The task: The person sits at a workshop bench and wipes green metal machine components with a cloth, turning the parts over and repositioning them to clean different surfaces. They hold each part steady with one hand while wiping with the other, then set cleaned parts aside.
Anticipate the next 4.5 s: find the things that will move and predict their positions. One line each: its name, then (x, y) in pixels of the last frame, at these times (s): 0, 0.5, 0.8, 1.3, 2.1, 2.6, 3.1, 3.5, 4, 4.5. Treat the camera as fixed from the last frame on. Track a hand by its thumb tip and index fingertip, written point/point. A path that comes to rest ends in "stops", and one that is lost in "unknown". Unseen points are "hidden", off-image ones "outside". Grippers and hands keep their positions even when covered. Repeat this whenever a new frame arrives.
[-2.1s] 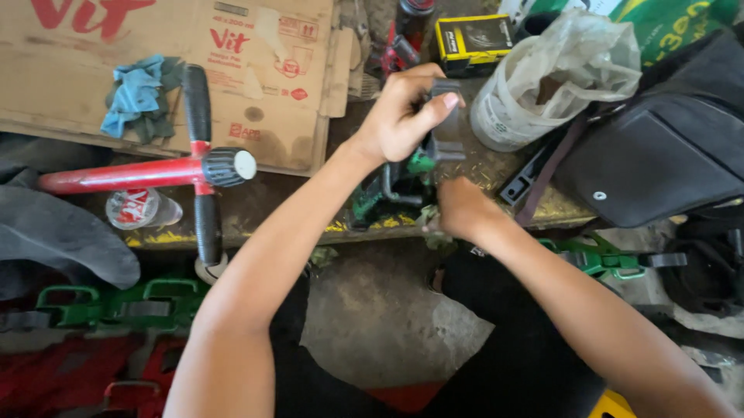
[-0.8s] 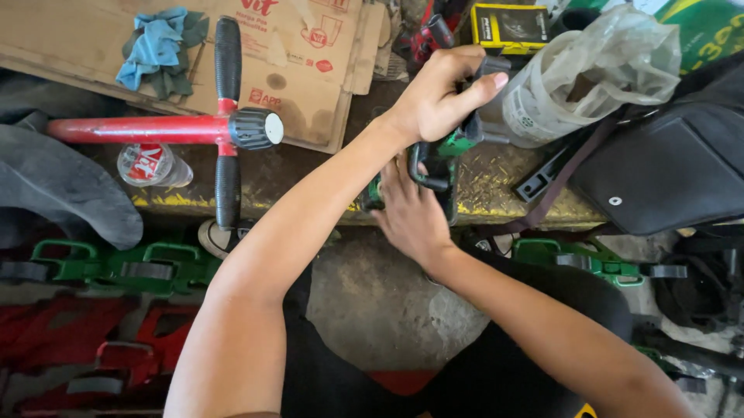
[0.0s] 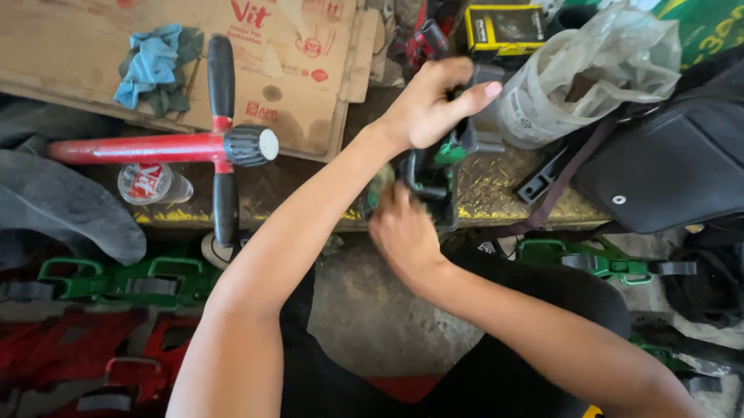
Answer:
green metal jack stand: (439, 153) (410, 183) (444, 167) (444, 167) (457, 161) (448, 163) (462, 156) (462, 157) (465, 139) (453, 147)
olive green wiping cloth: (382, 183) (425, 131) (465, 107) (387, 62) (408, 117) (421, 151) (417, 151) (427, 165) (451, 155) (418, 172)
left hand: (495, 91)/(457, 98) (429, 106)/(433, 107) (442, 7)/(437, 79) (392, 59)/(391, 54) (431, 130)/(433, 102) (426, 201)/(420, 156) (431, 204)/(428, 164) (425, 214)/(437, 180) (428, 216)/(457, 163) (418, 230)/(413, 181)
right hand: (388, 224)/(393, 211) (445, 158)/(450, 142) (481, 130)/(498, 123) (449, 109)/(471, 64) (446, 117)/(456, 90) (443, 120)/(452, 98) (503, 126)/(456, 91) (533, 122)/(476, 85) (563, 92)/(505, 58) (523, 89)/(496, 70)

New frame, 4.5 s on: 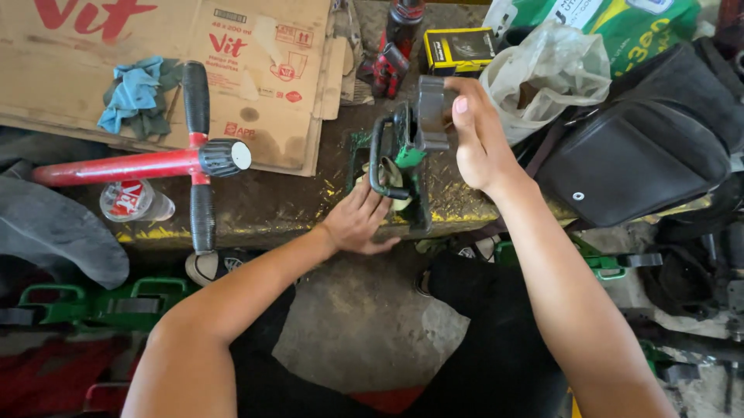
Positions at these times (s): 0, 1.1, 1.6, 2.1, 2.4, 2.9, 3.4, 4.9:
green metal jack stand: (407, 153) (400, 156) (423, 159) (469, 168) (456, 153) (432, 153) (432, 158) (425, 163)
olive green wiping cloth: (392, 183) (342, 144) (375, 245) (457, 94) (439, 105) (419, 138) (414, 206) (418, 156)
left hand: (395, 238)/(388, 192) (343, 166)/(343, 162) (369, 246)/(364, 241) (423, 131)/(467, 55) (443, 139)/(438, 58) (428, 118)/(416, 65) (427, 116)/(419, 66) (441, 144)/(402, 91)
right hand: (464, 100)/(446, 86) (458, 101)/(434, 92) (459, 92)/(442, 78) (454, 106)/(441, 80) (444, 114)/(439, 109) (427, 146)/(425, 127) (418, 208)/(438, 183) (413, 169)/(407, 157)

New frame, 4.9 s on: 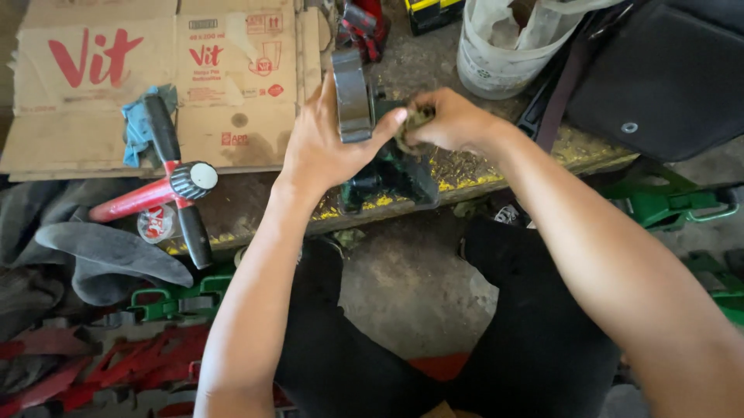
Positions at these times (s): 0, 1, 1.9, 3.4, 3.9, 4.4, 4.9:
green metal jack stand: (381, 149) (376, 141) (375, 123) hidden hidden hidden (374, 80)
olive green wiping cloth: (413, 125) (425, 99) (455, 138) hidden (366, 191) (405, 159) (459, 40)
left hand: (404, 118)/(354, 69) (399, 140)/(344, 71) (391, 108)/(339, 61) unknown
right hand: (408, 143)/(403, 130) (432, 103)/(421, 85) (456, 144)/(461, 117) (352, 190)/(345, 179) (382, 187)/(376, 185) (429, 160)/(413, 152) (450, 46)/(458, 35)

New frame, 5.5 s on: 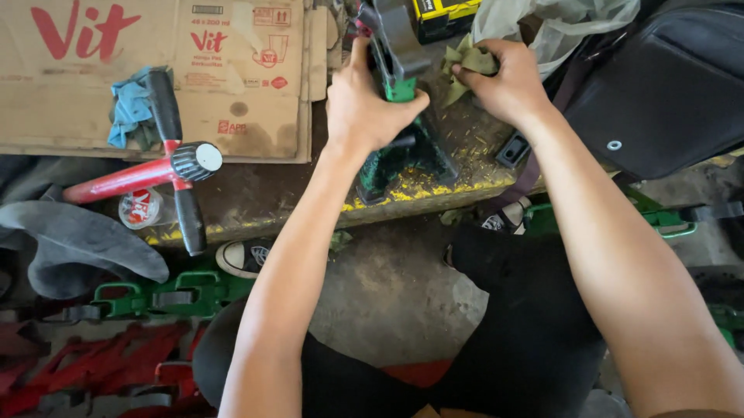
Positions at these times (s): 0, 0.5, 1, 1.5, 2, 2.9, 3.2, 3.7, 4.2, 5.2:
green metal jack stand: (402, 114) (401, 117) (408, 153) (412, 186) (410, 174) (395, 172) (399, 172) (399, 168) (398, 175) (406, 165)
olive green wiping cloth: (467, 65) (465, 61) (464, 57) (444, 61) (461, 56) (343, 72) (349, 70) (373, 24) (345, 83) (467, 52)
left hand: (422, 93)/(378, 44) (420, 95)/(379, 45) (436, 170)/(385, 107) (430, 225)/(407, 184) (408, 241)/(414, 194) (406, 225)/(416, 185) (405, 234)/(418, 186) (403, 234)/(417, 191) (402, 226)/(417, 188) (395, 224)/(415, 185)
right hand: (456, 70)/(468, 61) (457, 68)/(468, 58) (455, 62)/(468, 54) (430, 72)/(444, 54) (451, 61)/(451, 58) (343, 92)/(337, 75) (352, 90)/(346, 69) (380, 59)/(374, 30) (334, 96)/(331, 79) (464, 47)/(481, 53)

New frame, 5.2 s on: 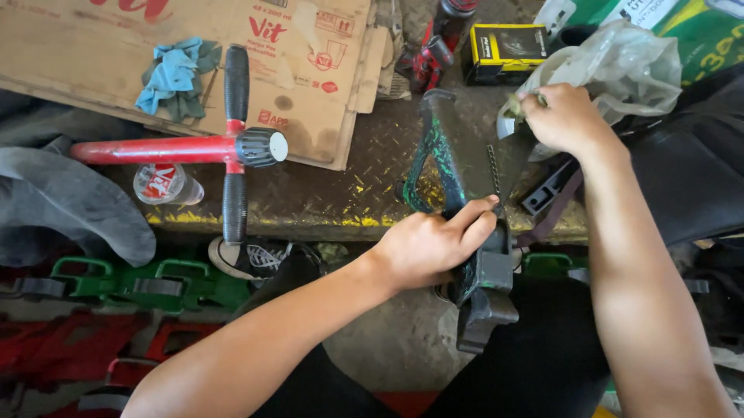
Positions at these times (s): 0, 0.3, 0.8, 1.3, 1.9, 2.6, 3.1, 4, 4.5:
green metal jack stand: (474, 197) (475, 201) (476, 199) (472, 199) (472, 199) (482, 198) (460, 184) (388, 136) (370, 142)
olive green wiping cloth: (521, 106) (535, 116) (544, 99) (414, 84) (464, 52) (530, 170) (497, 186) (432, 168) hidden
left hand: (447, 251)/(483, 218) (452, 245)/(482, 219) (452, 245)/(481, 221) (458, 246)/(477, 229) (458, 244)/(477, 228) (450, 247)/(481, 217) (438, 242)/(449, 205) (401, 181)/(353, 122) (384, 178)/(337, 138)
right hand: (523, 101)/(531, 109) (538, 101)/(536, 109) (536, 83)/(561, 105) (429, 78)/(433, 94) (444, 58)/(464, 66) (537, 186)/(529, 178) (490, 208)/(476, 193) (430, 182)/(428, 170) (404, 168)/(393, 157)

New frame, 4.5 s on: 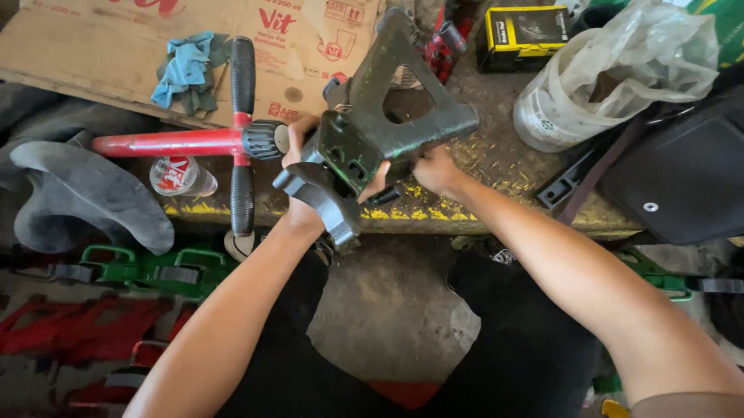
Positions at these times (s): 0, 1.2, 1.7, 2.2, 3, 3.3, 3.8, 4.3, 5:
green metal jack stand: (374, 130) (384, 127) (401, 140) (394, 140) (383, 161) (390, 163) (407, 149) (410, 152) (414, 151)
olive green wiping cloth: hidden (481, 79) (473, 85) (474, 87) (395, 120) (409, 113) (528, 41) (484, 47) (534, 33)
left hand: (388, 167)/(341, 126) (398, 172)/(346, 109) (411, 189)/(368, 125) (407, 192)/(365, 125) (410, 202)/(366, 136) (407, 204)/(371, 139) (411, 208)/(377, 142) (407, 194)/(385, 140) (414, 209)/(384, 141)
right hand: (413, 160)/(402, 149) (480, 97)/(477, 76) (479, 77)/(470, 79) (481, 80)/(479, 99) (410, 120)/(387, 116) (436, 100)/(418, 77) (537, 42)/(534, 18) (495, 61)/(484, 30) (522, 44)/(533, 29)

